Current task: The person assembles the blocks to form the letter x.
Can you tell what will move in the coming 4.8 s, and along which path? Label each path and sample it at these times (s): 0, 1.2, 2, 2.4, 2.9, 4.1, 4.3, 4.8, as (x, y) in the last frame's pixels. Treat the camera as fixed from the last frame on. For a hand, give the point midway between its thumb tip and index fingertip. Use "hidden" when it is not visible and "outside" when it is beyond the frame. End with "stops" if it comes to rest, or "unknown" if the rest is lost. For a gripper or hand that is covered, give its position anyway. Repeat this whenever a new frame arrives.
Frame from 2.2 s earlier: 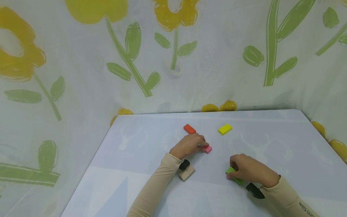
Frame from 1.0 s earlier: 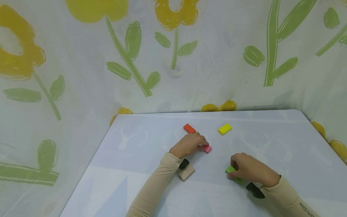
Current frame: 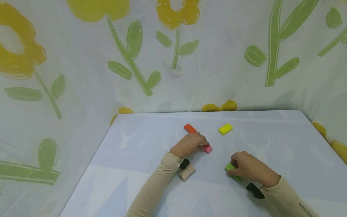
green rectangular block: (234, 172) (231, 169) (230, 166) (229, 165) (226, 163) (222, 160) stops
right hand: (229, 174) (226, 172) (226, 169) (226, 168) (224, 165) (219, 162) (218, 162) (215, 162)

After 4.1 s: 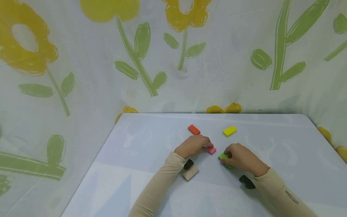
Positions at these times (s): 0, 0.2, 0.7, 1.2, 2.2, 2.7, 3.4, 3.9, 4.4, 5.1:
green rectangular block: (226, 161) (225, 160) (224, 160) (222, 159) (221, 158) stops
right hand: (223, 163) (222, 163) (219, 163) (218, 162) (217, 161) stops

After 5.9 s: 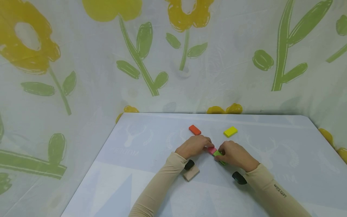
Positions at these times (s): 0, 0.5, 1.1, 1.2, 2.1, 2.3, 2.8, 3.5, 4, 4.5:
right hand: (216, 160) (216, 160) (216, 160) (216, 160) (216, 160) (216, 159) (216, 158) (217, 151) stops

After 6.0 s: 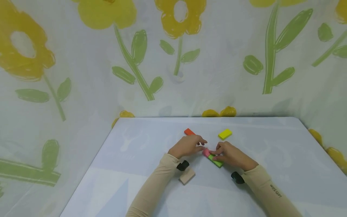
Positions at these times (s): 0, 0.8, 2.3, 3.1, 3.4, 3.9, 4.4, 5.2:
beige wooden block: (187, 176) (187, 176) (188, 176) (189, 176) (189, 176) (189, 174) (191, 171) (194, 166)
left hand: (205, 147) (195, 152) (189, 177) (188, 179) (189, 179) (190, 176) (191, 174) (195, 168)

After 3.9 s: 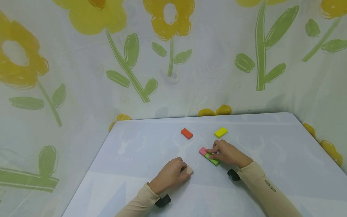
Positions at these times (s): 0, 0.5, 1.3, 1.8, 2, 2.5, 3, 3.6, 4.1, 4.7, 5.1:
beige wooden block: (186, 173) (187, 170) (190, 166) (192, 164) (193, 162) (194, 161) (195, 160) (196, 159) stops
left hand: (187, 176) (187, 173) (191, 167) (192, 165) (193, 164) (195, 162) (196, 162) (196, 162) stops

